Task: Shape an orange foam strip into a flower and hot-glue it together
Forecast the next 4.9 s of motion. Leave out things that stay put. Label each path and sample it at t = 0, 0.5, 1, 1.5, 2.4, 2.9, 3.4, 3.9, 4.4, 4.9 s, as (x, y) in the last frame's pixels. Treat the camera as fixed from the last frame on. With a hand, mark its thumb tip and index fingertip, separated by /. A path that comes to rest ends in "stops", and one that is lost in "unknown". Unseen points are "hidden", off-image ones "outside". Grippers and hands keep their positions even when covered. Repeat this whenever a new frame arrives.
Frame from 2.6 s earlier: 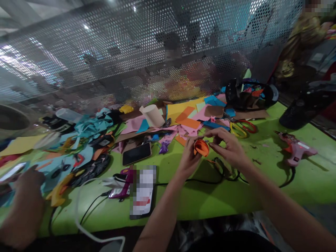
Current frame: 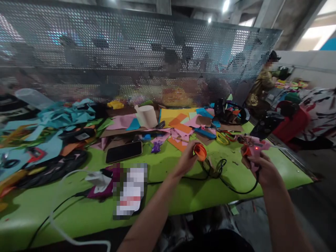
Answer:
pink hot glue gun: (255, 146) (233, 153) (230, 153) (229, 154) (230, 154) (231, 153) (231, 153) (232, 153) (247, 143) (242, 152)
right hand: (248, 156)/(246, 152) (227, 159)/(225, 157) (226, 159)/(224, 159) (223, 159)/(226, 161) (223, 159)/(225, 161) (225, 158)/(226, 161) (225, 158)/(226, 161) (225, 159)/(225, 158) (241, 143)/(239, 150) (243, 147)/(248, 151)

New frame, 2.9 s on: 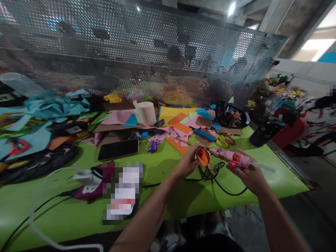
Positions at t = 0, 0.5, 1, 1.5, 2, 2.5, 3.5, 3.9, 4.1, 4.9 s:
pink hot glue gun: (234, 158) (234, 158) (235, 158) (248, 149) (242, 157) (246, 156) stops
right hand: (226, 163)/(227, 165) (226, 163)/(227, 165) (226, 163)/(226, 162) (242, 148)/(239, 155) (243, 151)/(248, 156) (210, 155)/(210, 156) (210, 151)/(209, 155) stops

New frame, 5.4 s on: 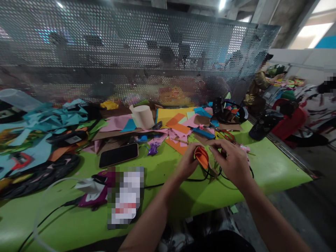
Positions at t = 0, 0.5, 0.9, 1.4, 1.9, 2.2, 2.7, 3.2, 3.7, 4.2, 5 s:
right hand: (212, 148)/(210, 148) (208, 155)/(209, 155) (207, 155)/(210, 156) (209, 151)/(210, 155) (208, 150)/(208, 154) (208, 150)/(206, 153) (207, 151)/(205, 152) (208, 149)/(209, 153) stops

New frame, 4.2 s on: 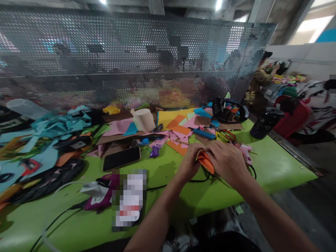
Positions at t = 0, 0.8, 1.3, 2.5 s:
orange foam flower: (205, 161) (207, 162) (199, 155) (195, 145)
right hand: (209, 150)/(209, 153) (209, 149)/(210, 153) (209, 148)/(206, 147) (206, 149)/(203, 149)

